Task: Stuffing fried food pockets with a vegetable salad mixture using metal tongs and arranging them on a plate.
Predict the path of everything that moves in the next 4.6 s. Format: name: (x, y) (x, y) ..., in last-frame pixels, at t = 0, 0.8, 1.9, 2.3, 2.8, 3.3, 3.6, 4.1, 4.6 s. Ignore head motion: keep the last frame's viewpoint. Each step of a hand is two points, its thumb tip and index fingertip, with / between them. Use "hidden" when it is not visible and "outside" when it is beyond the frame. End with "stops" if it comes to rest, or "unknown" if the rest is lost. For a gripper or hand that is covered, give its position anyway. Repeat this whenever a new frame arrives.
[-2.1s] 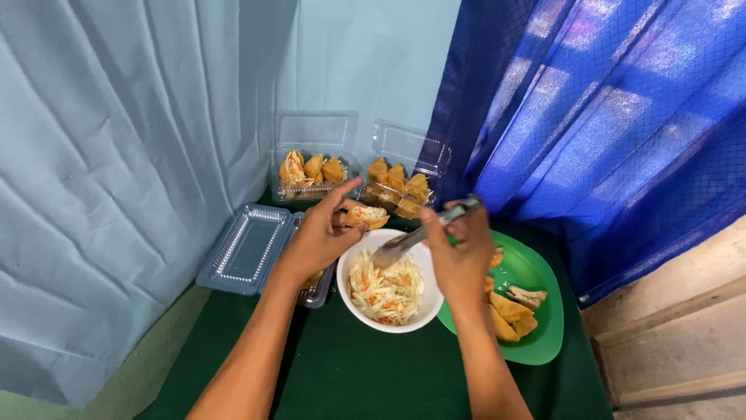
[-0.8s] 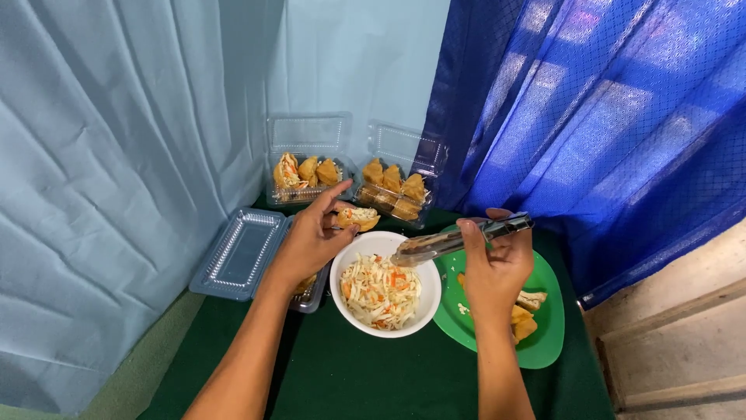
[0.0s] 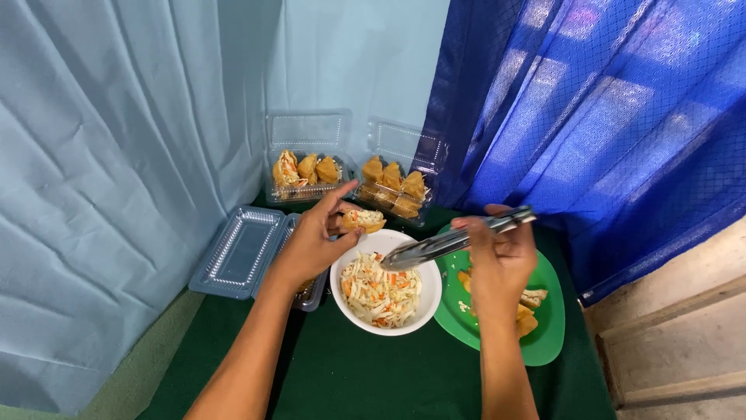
metal tongs: (458, 238) (475, 206) (461, 211) (468, 211) (455, 215) (454, 215) (469, 214) stops
stuffed fried pocket: (364, 220) (378, 231) stops
left hand: (357, 234)/(353, 181) (368, 245)/(372, 191) (370, 245)/(371, 191) (369, 246)/(371, 188) (370, 247)/(372, 191) (369, 244)/(370, 193) (372, 241)/(370, 186) stops
right hand: (476, 223)/(491, 211) (510, 191)/(518, 182) (488, 200)/(505, 187) (510, 197)/(513, 195) (499, 198)/(500, 205) (488, 197)/(496, 204) (514, 200)/(517, 204) (508, 200)/(518, 204) (500, 199)/(519, 197)

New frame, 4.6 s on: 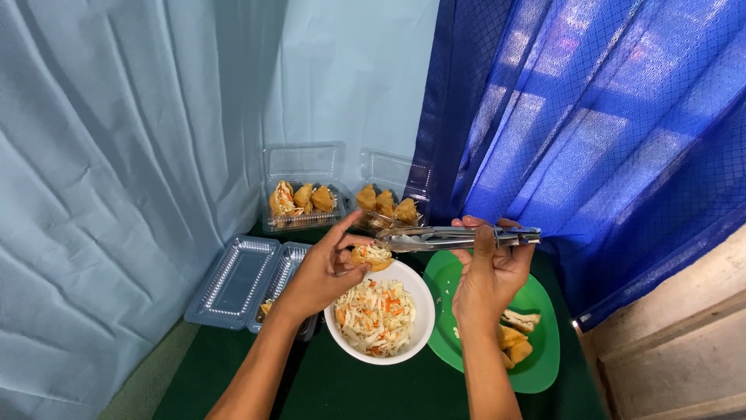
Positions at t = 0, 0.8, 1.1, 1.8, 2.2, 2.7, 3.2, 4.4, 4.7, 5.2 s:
metal tongs: (458, 238) (456, 240) (455, 240) (439, 248) (442, 245) (396, 270) (426, 260) (447, 255) (460, 256) (393, 270)
stuffed fried pocket: (371, 257) (370, 257) (369, 255) (365, 258) (365, 257) (351, 243) stops
left hand: (366, 270)/(359, 211) (365, 270)/(359, 211) (362, 270)/(360, 210) (364, 273)/(362, 214) (362, 271)/(360, 214) (349, 255)/(338, 205) (348, 258)/(339, 206) stops
right hand: (486, 227)/(504, 224) (484, 232)/(504, 224) (496, 227)/(498, 234) (470, 226)/(479, 240) (484, 228)/(485, 240) (401, 259)/(424, 233) (431, 246)/(452, 230) (477, 230)/(485, 225) (490, 229)/(497, 223) (393, 258)/(410, 239)

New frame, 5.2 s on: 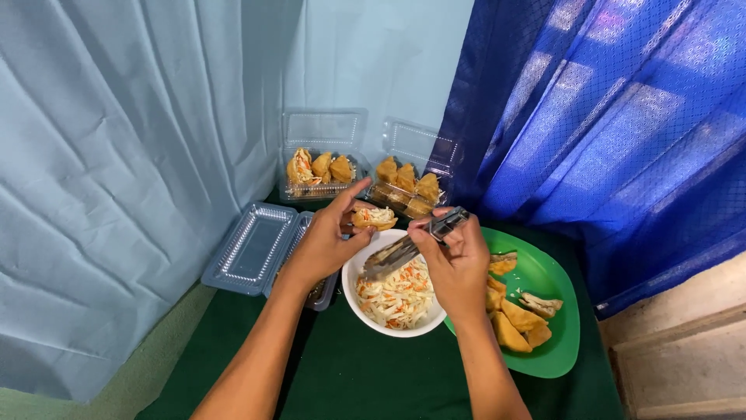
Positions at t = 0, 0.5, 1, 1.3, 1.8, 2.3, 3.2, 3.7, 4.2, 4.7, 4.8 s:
metal tongs: (415, 244) (444, 235) (491, 222) (485, 222) (480, 222) (492, 222) (486, 217) (483, 220) (471, 237) (453, 273) (454, 275)
stuffed fried pocket: (374, 217) (376, 219) (393, 235) (392, 235) (393, 234) (393, 232) (396, 230) (393, 231) (383, 252) (371, 288) (372, 293)
left hand: (368, 231)/(367, 173) (369, 235)/(368, 178) (385, 253)/(393, 196) (384, 254)/(392, 195) (385, 251)/(393, 193) (386, 243)/(390, 184) (387, 244)/(387, 178) (387, 244)/(382, 179) (382, 273)/(377, 200) (374, 308)/(359, 244) (376, 310)/(362, 246)
right hand: (416, 231)/(436, 213) (460, 215)/(477, 204) (537, 210)/(547, 204) (532, 211)/(542, 206) (530, 206)/(532, 211) (545, 208)/(542, 217) (534, 209)/(538, 213) (517, 211)/(539, 210) (526, 222)/(523, 235) (499, 253)/(499, 267) (503, 256)/(503, 271)

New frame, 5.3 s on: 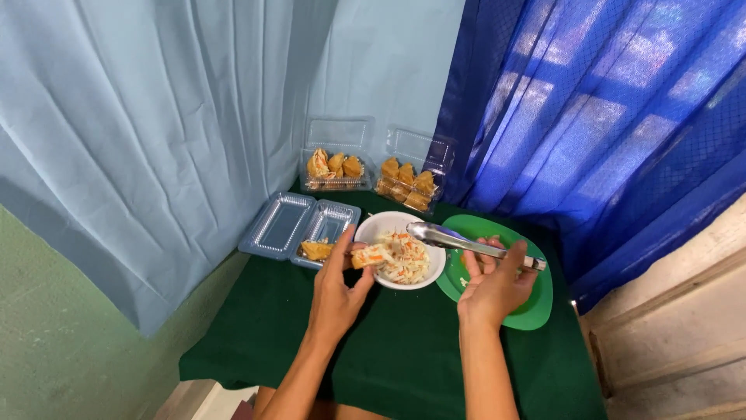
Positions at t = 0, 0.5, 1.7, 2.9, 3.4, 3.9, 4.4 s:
metal tongs: (476, 246) (441, 256) (435, 262) (434, 260) (438, 262) (450, 244) (452, 247)
left hand: (369, 269)/(352, 226) (360, 264)/(332, 234) (365, 270)/(342, 237) (364, 269)/(342, 234) (365, 266)/(341, 232) (364, 267)/(336, 231) (365, 269)/(344, 231)
right hand: (524, 242)/(521, 255) (459, 245)/(478, 250) (452, 252)/(473, 253) (453, 249)/(473, 249) (459, 249)/(481, 252) (492, 235)/(505, 242) (502, 230)/(500, 242)

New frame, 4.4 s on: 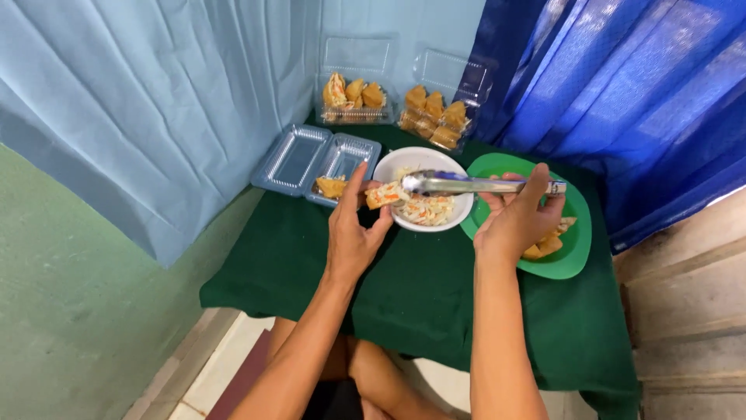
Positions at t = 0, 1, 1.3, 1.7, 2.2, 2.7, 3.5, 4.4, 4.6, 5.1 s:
metal tongs: (483, 186) (461, 181) (456, 181) stops
stuffed fried pocket: (386, 195) (374, 155) (378, 134) (419, 99) (411, 110) (420, 122) (419, 122) (411, 113) (413, 113) (418, 113)
left hand: (384, 207)/(361, 163) (376, 172)/(346, 125) (380, 154)/(362, 100) (418, 120)/(420, 77) (412, 129)/(415, 118) (422, 135)/(427, 125) (425, 138)/(429, 126) (417, 130)/(422, 111) (417, 133)/(422, 100) (419, 127)/(427, 117)
right hand: (545, 166)/(541, 180) (499, 149)/(522, 162) (506, 142)/(513, 150) (425, 113)/(423, 92) (427, 123)/(418, 112) (435, 133)/(438, 110) (430, 131)/(429, 124) (424, 138)/(421, 119) (426, 138)/(423, 122) (429, 135)/(426, 118)

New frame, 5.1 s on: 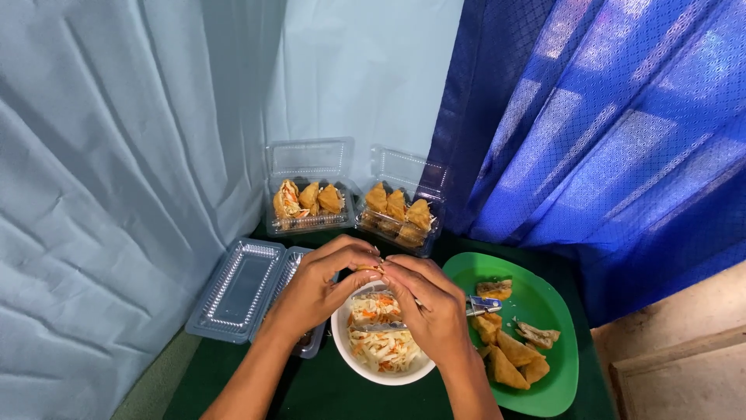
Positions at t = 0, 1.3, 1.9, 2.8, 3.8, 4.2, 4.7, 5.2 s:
stuffed fried pocket: (373, 267) (365, 266) (284, 299) (287, 301) (289, 316) stops
left hand: (376, 278)/(384, 265) (343, 253)/(353, 243) (287, 292)/(295, 280) (287, 288)/(287, 296) (377, 304)/(384, 309) (412, 355)/(423, 272) (414, 320)/(412, 260) (360, 261)/(383, 262)
right hand: (389, 281)/(383, 265) (380, 281)/(380, 261) (304, 289)/(302, 283) (306, 287)/(311, 291) (409, 279)/(401, 263) (422, 257)/(409, 226) (403, 293)/(387, 262) (403, 297)/(385, 276)

